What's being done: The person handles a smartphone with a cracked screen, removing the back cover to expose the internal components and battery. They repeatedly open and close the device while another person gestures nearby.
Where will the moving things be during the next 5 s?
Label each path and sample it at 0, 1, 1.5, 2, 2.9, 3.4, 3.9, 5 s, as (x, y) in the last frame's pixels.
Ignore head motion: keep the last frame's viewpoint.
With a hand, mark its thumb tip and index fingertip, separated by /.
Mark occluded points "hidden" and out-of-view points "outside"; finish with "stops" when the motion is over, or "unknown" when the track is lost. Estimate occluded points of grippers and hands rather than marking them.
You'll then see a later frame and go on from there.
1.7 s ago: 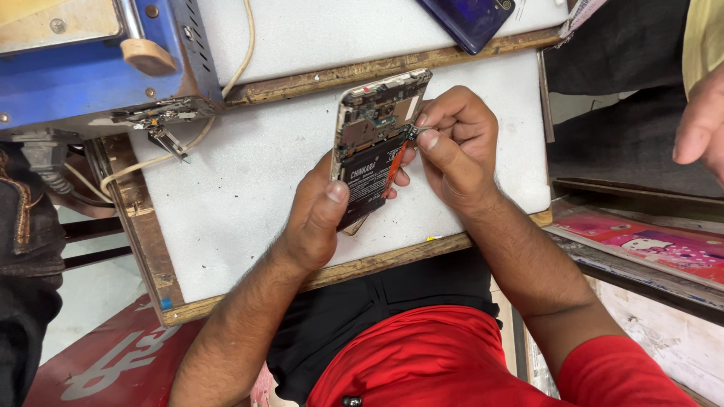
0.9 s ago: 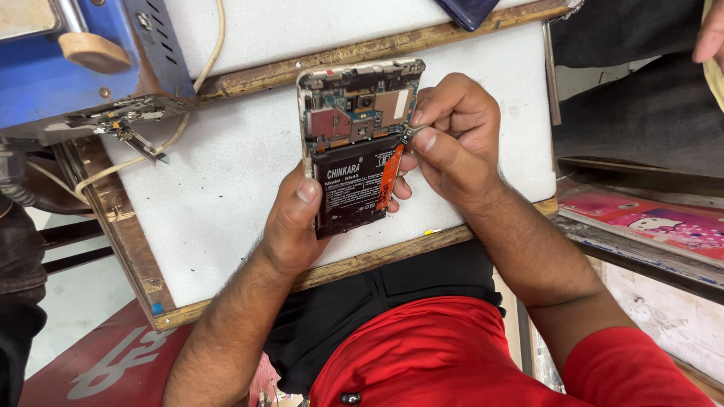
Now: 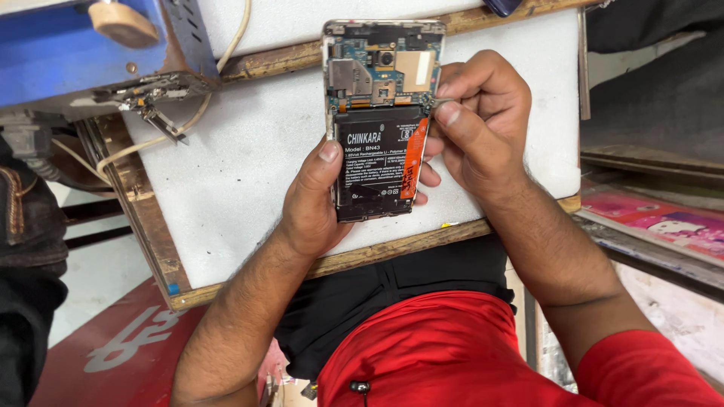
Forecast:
white smartphone with cracked screen and exposed battery: (380, 122) (388, 115) (394, 119) (397, 121) (391, 127) (376, 123) (408, 47) (307, 67)
left hand: (328, 142)/(406, 129) (367, 148)/(386, 122) (384, 158)/(397, 127) (385, 161)/(397, 120) (370, 150)/(380, 118) (353, 130)/(339, 77) (411, 120)/(434, 57) (225, 68)/(316, 24)
right hand: (449, 105)/(449, 101) (440, 98)/(439, 83) (441, 93)/(450, 69) (440, 96)/(453, 60) (429, 105)/(444, 60) (405, 108)/(400, 97) (462, 70)/(425, 45) (377, 53)/(360, 65)

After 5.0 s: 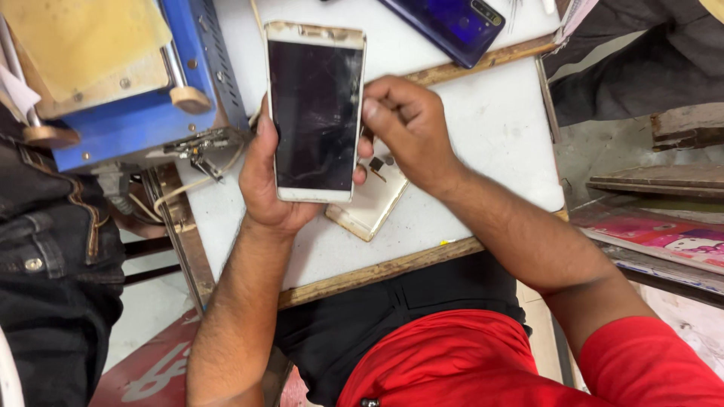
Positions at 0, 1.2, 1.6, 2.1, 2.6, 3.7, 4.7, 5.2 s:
white smartphone with cracked screen and exposed battery: (316, 113) (332, 118) (333, 115) (330, 117) (335, 118) (340, 121) stops
left hand: (257, 116)/(321, 84) (281, 115)/(357, 102) (277, 120)/(329, 79) (273, 126)/(319, 75) (276, 130)/(324, 77) (282, 138)/(332, 79) stops
right hand: (367, 100)/(355, 110) (384, 119)/(376, 128) (381, 110)/(371, 121) (381, 109)/(370, 118) (384, 110)/(375, 121) stops

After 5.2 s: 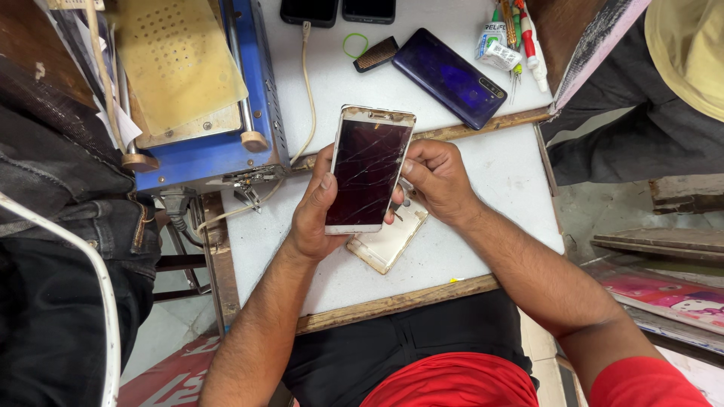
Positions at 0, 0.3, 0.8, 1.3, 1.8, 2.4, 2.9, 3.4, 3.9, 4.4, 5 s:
white smartphone with cracked screen and exposed battery: (368, 170) (366, 170) (370, 171) (399, 205) (395, 205) (364, 154) (365, 157) (360, 156) (355, 161) (357, 165) (361, 165)
left hand: (327, 176)/(361, 137) (326, 176)/(360, 138) (332, 177)/(362, 139) (389, 191)/(411, 165) (387, 189)/(410, 172) (324, 166)/(359, 125) (324, 161)/(366, 127) (317, 151)/(370, 135) (308, 151)/(376, 144) (316, 149)/(378, 152) (321, 153)/(382, 151)
right hand: (404, 164)/(396, 175) (403, 164)/(396, 174) (406, 162)/(397, 171) (394, 181)/(429, 172) (387, 169)/(428, 174) (405, 146)/(390, 150) (396, 159)/(391, 168) (400, 154)/(385, 163) (400, 154)/(388, 151) (397, 169)/(391, 172) (398, 165)/(393, 169)

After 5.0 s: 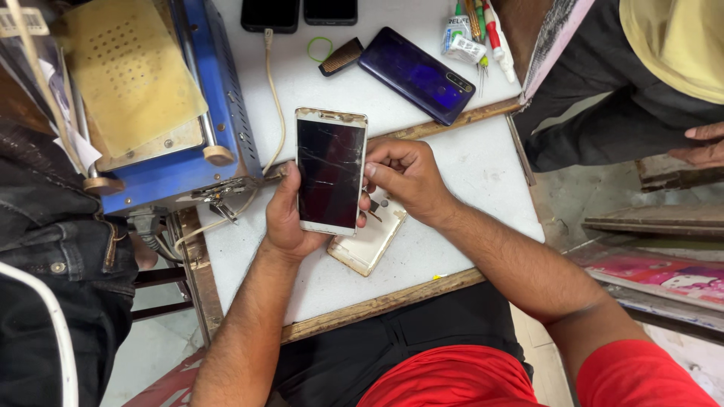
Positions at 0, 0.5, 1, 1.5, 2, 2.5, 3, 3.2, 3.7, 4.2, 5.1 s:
white smartphone with cracked screen and exposed battery: (330, 172) (333, 172) (337, 175) (337, 174) (335, 172) (331, 164) (361, 157) (372, 151) (379, 151) (377, 154) (376, 141)
left hand: (287, 163)/(351, 157) (287, 172)/(350, 163) (291, 178)/(351, 166) (292, 177)/(353, 166) (291, 172)/(349, 160) (305, 178)/(328, 141) (357, 188)/(336, 148) (329, 179)/(326, 148) (363, 203)/(358, 172) (367, 206)/(365, 184) (354, 207)/(337, 154)
right hand: (368, 169)/(363, 173) (370, 167)/(367, 175) (371, 167)/(368, 175) (372, 166)/(368, 173) (372, 156)/(357, 156) (364, 167)/(347, 130) (374, 151)/(353, 154) (392, 132)/(355, 136) (398, 128)/(363, 135) (390, 131)/(361, 144) (401, 122)/(368, 125)

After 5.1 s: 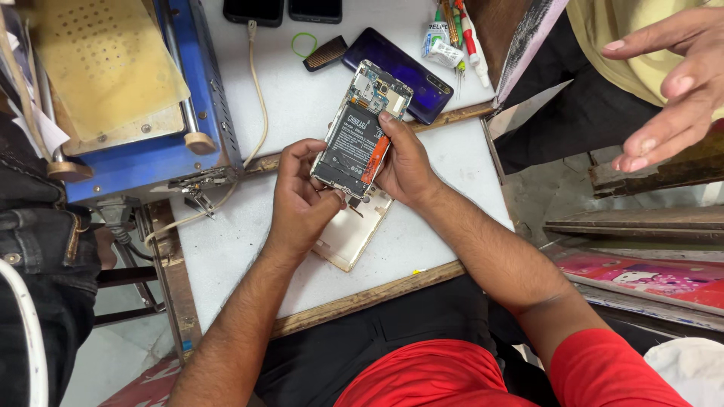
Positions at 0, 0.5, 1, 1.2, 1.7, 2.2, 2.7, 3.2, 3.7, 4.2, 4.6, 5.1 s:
white smartphone with cracked screen and exposed battery: (361, 130) (367, 122) (371, 116) (368, 113) (366, 118) (372, 116) (371, 116) (346, 151) (337, 168) (337, 172) (351, 152) (373, 120)
left hand: (339, 195)/(323, 141) (336, 179)/(316, 133) (356, 186)/(309, 126) (340, 182)/(308, 131) (333, 177)/(312, 135) (336, 178)/(308, 148) (344, 185)/(325, 154) (343, 190)/(327, 166) (352, 200)/(332, 175) (355, 204)/(333, 181) (357, 197)/(339, 175) (353, 187)/(344, 162)
right hand: (386, 112)/(353, 115) (396, 110)/(370, 114) (401, 106)/(373, 108) (401, 108)/(373, 111) (396, 110)/(370, 109) (405, 108)/(375, 108) (405, 107)/(376, 106) (364, 123)/(335, 145) (350, 143)/(332, 181) (348, 145)/(331, 180) (372, 122)/(342, 142) (400, 107)/(366, 112)

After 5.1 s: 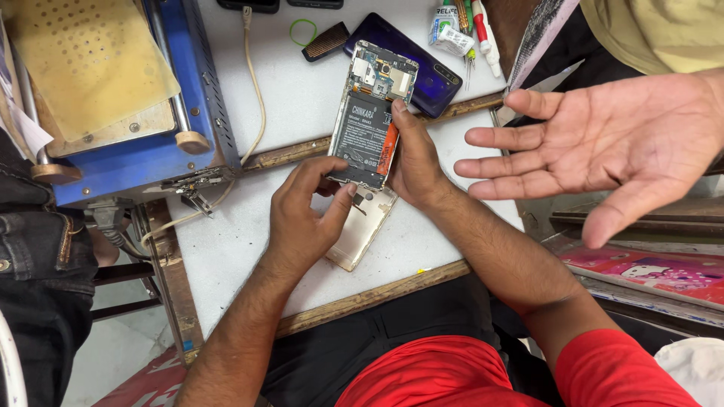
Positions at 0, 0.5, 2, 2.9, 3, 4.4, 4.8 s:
white smartphone with cracked screen and exposed battery: (372, 115) (369, 113) (302, 173) (321, 191) (319, 177) (316, 161) (315, 159)
left hand: (352, 188)/(342, 162) (336, 179)/(321, 135) (255, 178)/(328, 144) (285, 214)/(347, 176) (298, 184)/(340, 168) (350, 184)/(276, 109) (350, 185)/(273, 110)
right hand: (402, 101)/(365, 105) (407, 104)/(367, 105) (437, 116)/(391, 105) (355, 183)/(352, 184) (352, 167)/(351, 168) (351, 160)/(342, 145) (352, 161)/(343, 147)

